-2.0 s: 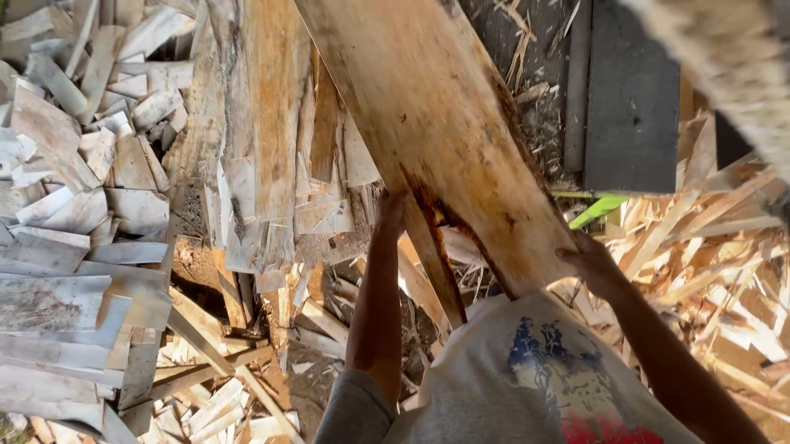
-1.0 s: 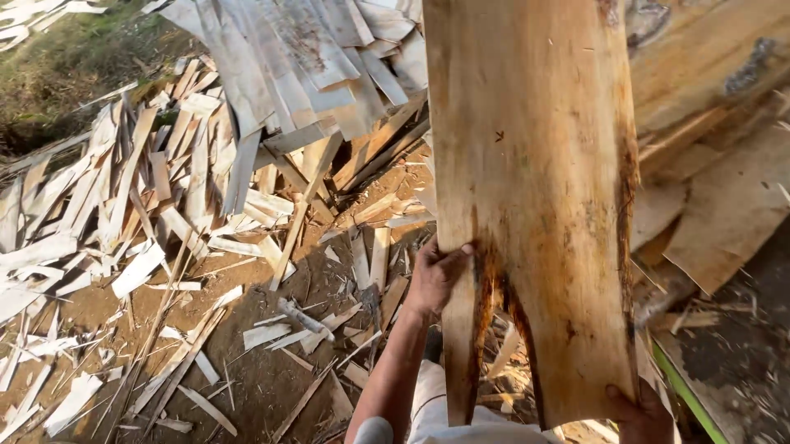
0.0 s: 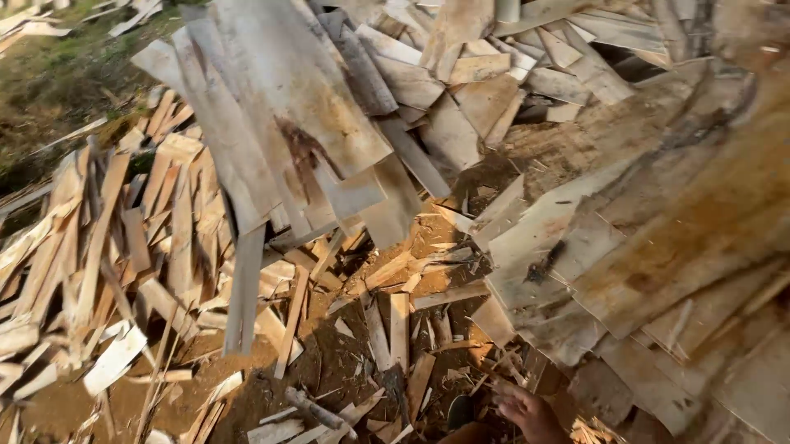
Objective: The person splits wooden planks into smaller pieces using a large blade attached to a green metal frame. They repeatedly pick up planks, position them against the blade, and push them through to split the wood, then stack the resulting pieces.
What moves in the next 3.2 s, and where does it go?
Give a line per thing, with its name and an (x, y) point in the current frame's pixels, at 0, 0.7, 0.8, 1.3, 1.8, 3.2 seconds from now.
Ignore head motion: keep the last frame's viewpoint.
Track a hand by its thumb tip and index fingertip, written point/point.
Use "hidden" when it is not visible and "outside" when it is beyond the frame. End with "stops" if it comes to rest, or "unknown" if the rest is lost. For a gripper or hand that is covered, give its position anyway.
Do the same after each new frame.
long golden wood sheet with dark bark edge: (704, 203) (704, 203) (704, 203) (704, 203) (704, 203) outside
left hand: outside/(507, 438) outside outside (558, 321)/(543, 307) (556, 268)/(559, 275) (698, 378)/(688, 328)
right hand: (502, 398)/(497, 382) outside outside outside (588, 402)/(580, 384) outside

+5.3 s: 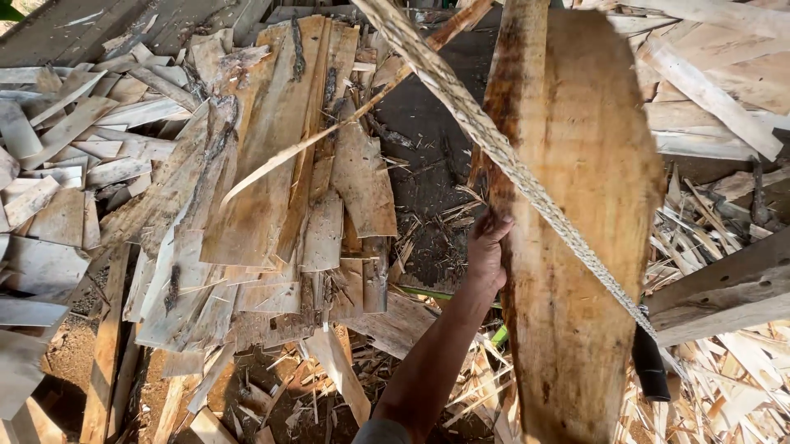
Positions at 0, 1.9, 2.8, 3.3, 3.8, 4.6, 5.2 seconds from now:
long golden wood sheet with dark bark edge: (574, 222) (379, 195) (379, 195) (379, 195) (455, 220) (520, 218) (606, 122)
long thin wood strip: (358, 113) (390, 197) (398, 204) (441, 247) (427, 275) (427, 275) hidden
left hand: (511, 219)/(501, 208) (268, 254)/(273, 255) (294, 291)/(292, 263) (296, 292)/(293, 261) (387, 358)/(391, 351) (504, 254)/(489, 244) (577, 182)/(600, 176)

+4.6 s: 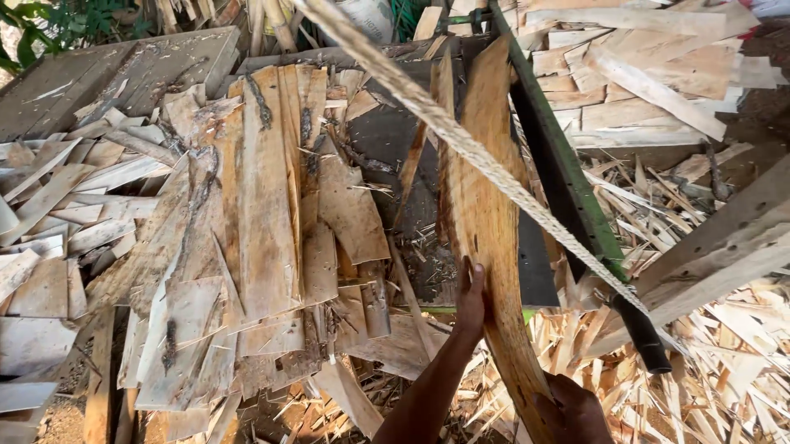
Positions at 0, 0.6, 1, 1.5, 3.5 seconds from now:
long golden wood sheet with dark bark edge: (488, 228) (553, 122) (397, 168) (406, 244) (457, 251)
left hand: (480, 265)/(465, 255) (539, 182)/(561, 173) (380, 258)/(412, 246) (407, 312)/(394, 294) outside/(390, 434)
right hand: (538, 398)/(537, 376) (575, 319)/(574, 277) (423, 315)/(424, 294) (485, 332)/(498, 314) (490, 258)/(490, 256)

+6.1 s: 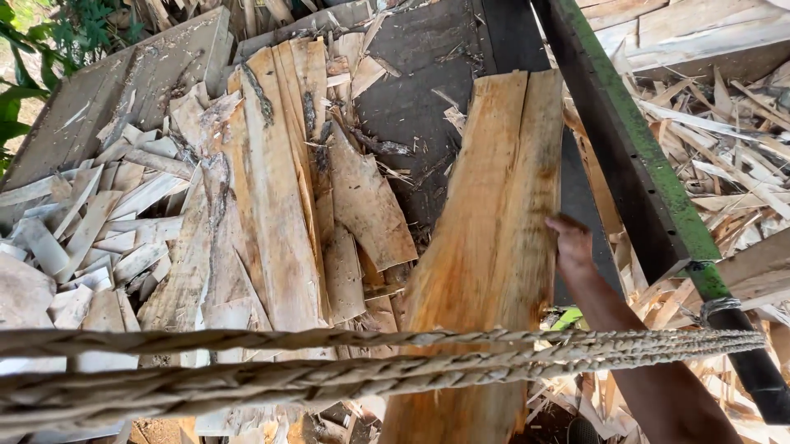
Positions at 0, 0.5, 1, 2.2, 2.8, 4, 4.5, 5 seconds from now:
long golden wood sheet with dark bark edge: (488, 253) (505, 232) (530, 234) (514, 208) (505, 204) (485, 255) (487, 277) (530, 274)
green lever blade with black handle: (636, 160) (636, 160) (622, 176) (602, 187) (583, 195) (621, 227) stops
right hand: (551, 218)/(547, 216) (614, 310)/(612, 292) (748, 404)/(716, 369) (667, 407)/(680, 378) (637, 413)/(654, 396) outside/(754, 431) outside/(497, 423) outside/(570, 440)

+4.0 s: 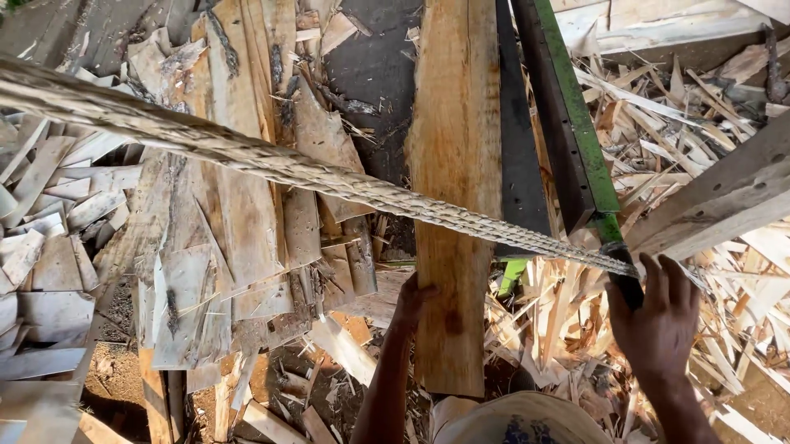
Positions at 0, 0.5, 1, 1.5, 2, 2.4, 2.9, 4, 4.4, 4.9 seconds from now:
long golden wood sheet with dark bark edge: (457, 173) (456, 176) (492, 182) (493, 178) (476, 190) (478, 157) (492, 136) (479, 133) (469, 175) (463, 207)
green lever blade with black handle: (570, 130) (570, 130) (570, 130) (570, 130) (542, 114) (532, 117) (549, 121) (549, 130) (556, 160) (553, 200)
narrow wood offcut strip: hidden hidden hidden hidden hidden hidden hidden (535, 194) (535, 194) (528, 232)
left hand: (437, 288)/(437, 270) (449, 269)/(448, 251) (515, 278)/(490, 246) (500, 319)/(494, 302) (487, 346)/(479, 321) (492, 306)/(487, 290) (509, 256)/(498, 240) (483, 260)/(476, 245) (462, 311)/(459, 305) (457, 340)/(452, 327)
right hand: (603, 287)/(635, 260) (438, 355)/(459, 293) (524, 335)/(519, 322) (602, 304)/(586, 291) (592, 273)/(595, 257) (579, 287)/(583, 275) (582, 287)/(596, 269) (584, 296)/(588, 288) (615, 302)/(585, 291) (520, 305)/(517, 308)

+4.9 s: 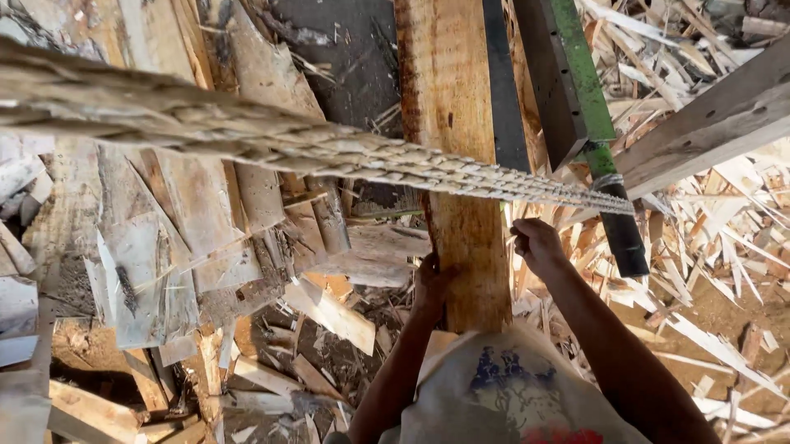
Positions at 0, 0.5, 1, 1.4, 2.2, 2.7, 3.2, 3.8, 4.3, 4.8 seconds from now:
long golden wood sheet with dark bark edge: (454, 117) (454, 131) (453, 130) (450, 129) (446, 98) (444, 105) (442, 82) (453, 53) (423, 94) (434, 99)
narrow wood offcut strip: (533, 136) (536, 187) (491, 158) stops
left hand: (460, 264)/(453, 252) (457, 255)/(451, 245) (457, 253)/(447, 242) (457, 251)/(447, 241) (454, 253)/(451, 248) (465, 226)/(432, 204) (486, 156)/(460, 121) (450, 164)/(439, 140) (437, 215)/(424, 181) (443, 216)/(430, 185)
right hand: (519, 221)/(516, 224) (552, 296)/(563, 285) (509, 243)/(502, 242) (520, 257)/(514, 257) (532, 268)/(523, 264) (487, 261)/(488, 244) (497, 267)/(501, 236) (464, 265)/(470, 230) (487, 266)/(498, 243) (483, 263)/(484, 238)

